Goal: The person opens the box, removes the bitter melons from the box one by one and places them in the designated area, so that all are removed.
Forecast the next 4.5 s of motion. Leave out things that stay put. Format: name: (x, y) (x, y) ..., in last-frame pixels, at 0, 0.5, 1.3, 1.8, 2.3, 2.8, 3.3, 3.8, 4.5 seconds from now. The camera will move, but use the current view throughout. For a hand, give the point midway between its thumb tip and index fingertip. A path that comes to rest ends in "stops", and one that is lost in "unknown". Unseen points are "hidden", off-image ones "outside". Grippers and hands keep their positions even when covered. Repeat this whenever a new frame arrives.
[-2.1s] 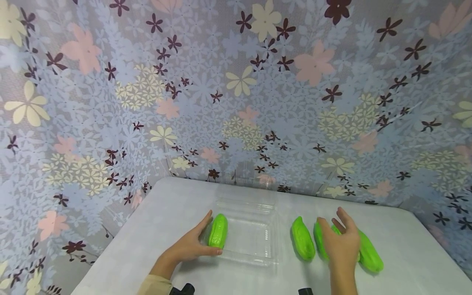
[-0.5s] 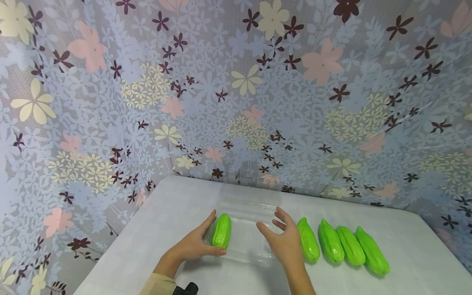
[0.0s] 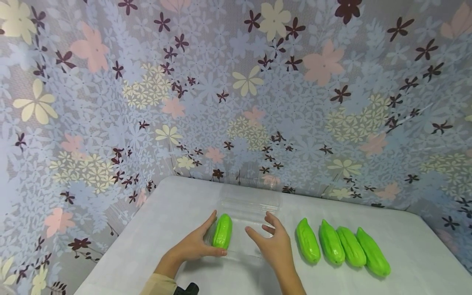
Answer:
green bitter melon: (223, 232) (223, 232) (223, 232) (223, 232) (223, 232) (223, 232) (229, 231) (229, 230) (234, 225)
right hand: (262, 217) (257, 219) (253, 222) (250, 225) (247, 226) (240, 230) (236, 232) (234, 231) (240, 225)

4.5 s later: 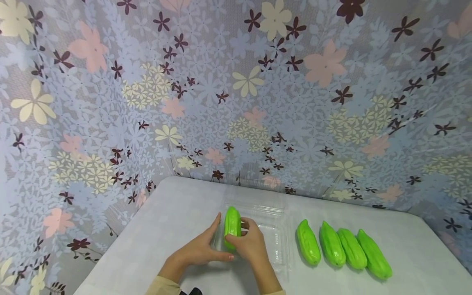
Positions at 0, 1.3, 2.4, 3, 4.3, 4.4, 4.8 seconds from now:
green bitter melon: (232, 227) (259, 216) (310, 223) (320, 231) (321, 235) stops
right hand: (239, 226) (266, 216) (318, 220) (328, 227) (329, 232) (329, 232) (331, 237)

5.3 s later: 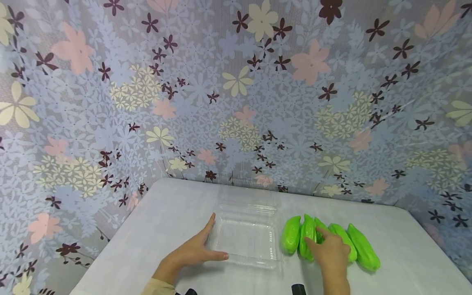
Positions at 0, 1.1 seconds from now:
right hand: (316, 230) (326, 210)

